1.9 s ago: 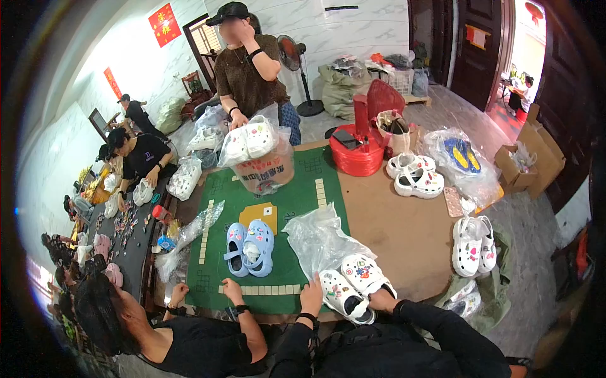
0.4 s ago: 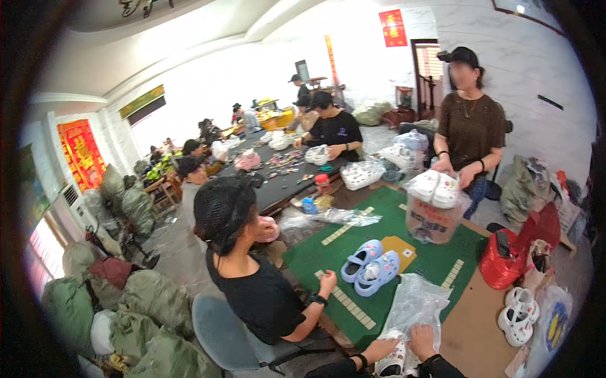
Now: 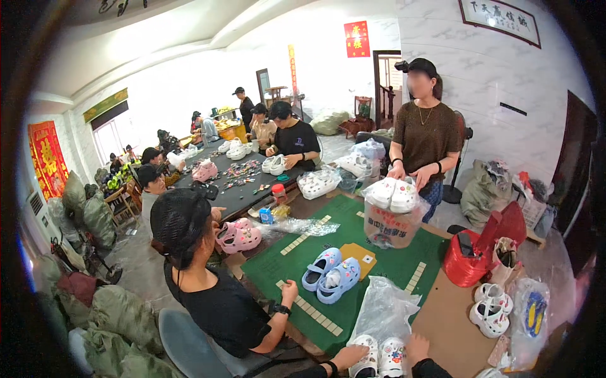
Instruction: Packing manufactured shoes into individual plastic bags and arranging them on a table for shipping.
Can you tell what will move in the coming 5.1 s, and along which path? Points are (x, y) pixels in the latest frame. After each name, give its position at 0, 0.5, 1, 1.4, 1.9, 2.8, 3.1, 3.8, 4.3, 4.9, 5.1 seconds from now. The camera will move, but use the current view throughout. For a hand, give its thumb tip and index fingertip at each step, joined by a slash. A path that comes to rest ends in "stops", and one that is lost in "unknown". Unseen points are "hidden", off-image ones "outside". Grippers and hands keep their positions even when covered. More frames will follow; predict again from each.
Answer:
clear plastic shoe bag: (383, 319) (388, 321) (388, 324) (387, 323) (384, 323) (400, 331) (404, 333) (399, 337) (402, 340) (392, 339) (391, 338)
left hand: (364, 355)/(366, 351) (358, 357)/(360, 352) (351, 350)/(347, 346) (347, 354)/(341, 356) (346, 355)/(340, 356) (349, 357)/(349, 359) (353, 358)/(351, 358) (353, 371)/(351, 369) (348, 344)/(349, 344) (334, 360)/(333, 357) (334, 363)/(333, 358)
right hand: (406, 347)/(411, 340) (408, 354)/(409, 350) (408, 353)/(411, 347) (407, 352)/(408, 347) (412, 350)/(412, 350) (427, 361)/(426, 361) (428, 362)/(429, 362) (418, 367)/(421, 365) (395, 377)/(399, 376) stops

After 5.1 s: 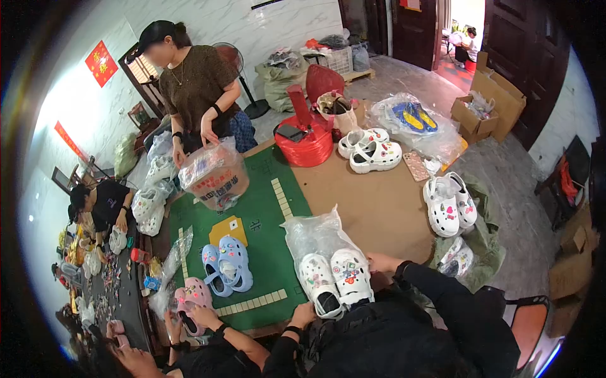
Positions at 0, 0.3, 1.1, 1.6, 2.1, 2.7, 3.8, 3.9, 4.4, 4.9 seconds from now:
pair of white clogs with charms: (336, 283) (336, 283) (335, 284) (331, 266) (313, 262) (309, 267) (317, 276) (320, 276) (315, 271) (306, 260)
clear plastic shoe bag: (324, 250) (333, 247) (330, 247) (319, 240) (328, 256) (324, 262) (317, 257) (319, 254) (330, 275) (319, 263)
left hand: (320, 309)/(315, 307) (323, 308)/(319, 307) (324, 297)/(325, 293) (313, 282)/(318, 285) (296, 282)/(303, 288) (294, 285)/(301, 288) (314, 303)/(313, 296) (312, 303)/(314, 305) (301, 295)/(305, 305) (289, 285)/(300, 287)
right hand: (367, 267)/(366, 262) (376, 278)/(374, 276) (382, 276)/(381, 279) (368, 237)/(364, 236) (355, 225)/(353, 228) (354, 234)/(351, 236) (351, 247)/(347, 256) (351, 246)/(348, 252) (345, 235)/(351, 244) (338, 228)/(344, 238)

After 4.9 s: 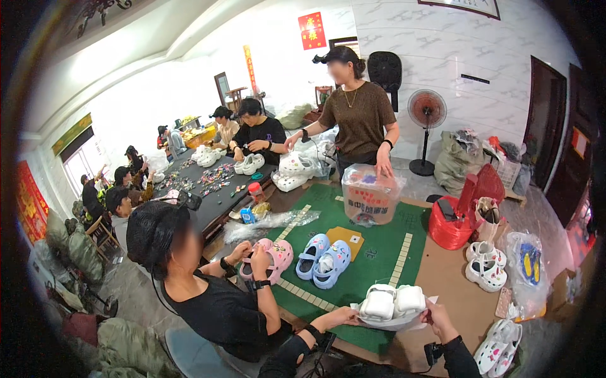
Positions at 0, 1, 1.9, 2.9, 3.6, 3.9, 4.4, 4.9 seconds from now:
clear plastic shoe bag: (393, 314) (399, 285) (391, 295) stops
left hand: (358, 311)/(361, 319) (362, 301)/(365, 302) (382, 274)/(388, 278) (385, 279)/(383, 277) (412, 337)/(412, 342) (396, 336)/(397, 331) (369, 332)/(363, 323) (370, 328)/(362, 326)
right hand: (427, 301)/(424, 311) (430, 306)/(424, 305) (354, 332)/(350, 321) (355, 322)/(354, 317) (387, 292)/(388, 286) (391, 316)/(396, 306) (373, 350)/(373, 329) (376, 346)/(378, 342)

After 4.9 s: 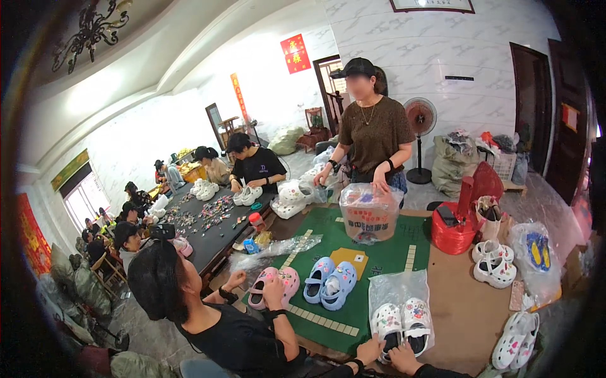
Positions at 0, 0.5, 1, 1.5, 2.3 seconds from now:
right hand: (392, 359)/(393, 355) (395, 360)/(394, 354) (397, 350)/(396, 343) (408, 359)/(402, 340) (418, 350)/(421, 327)

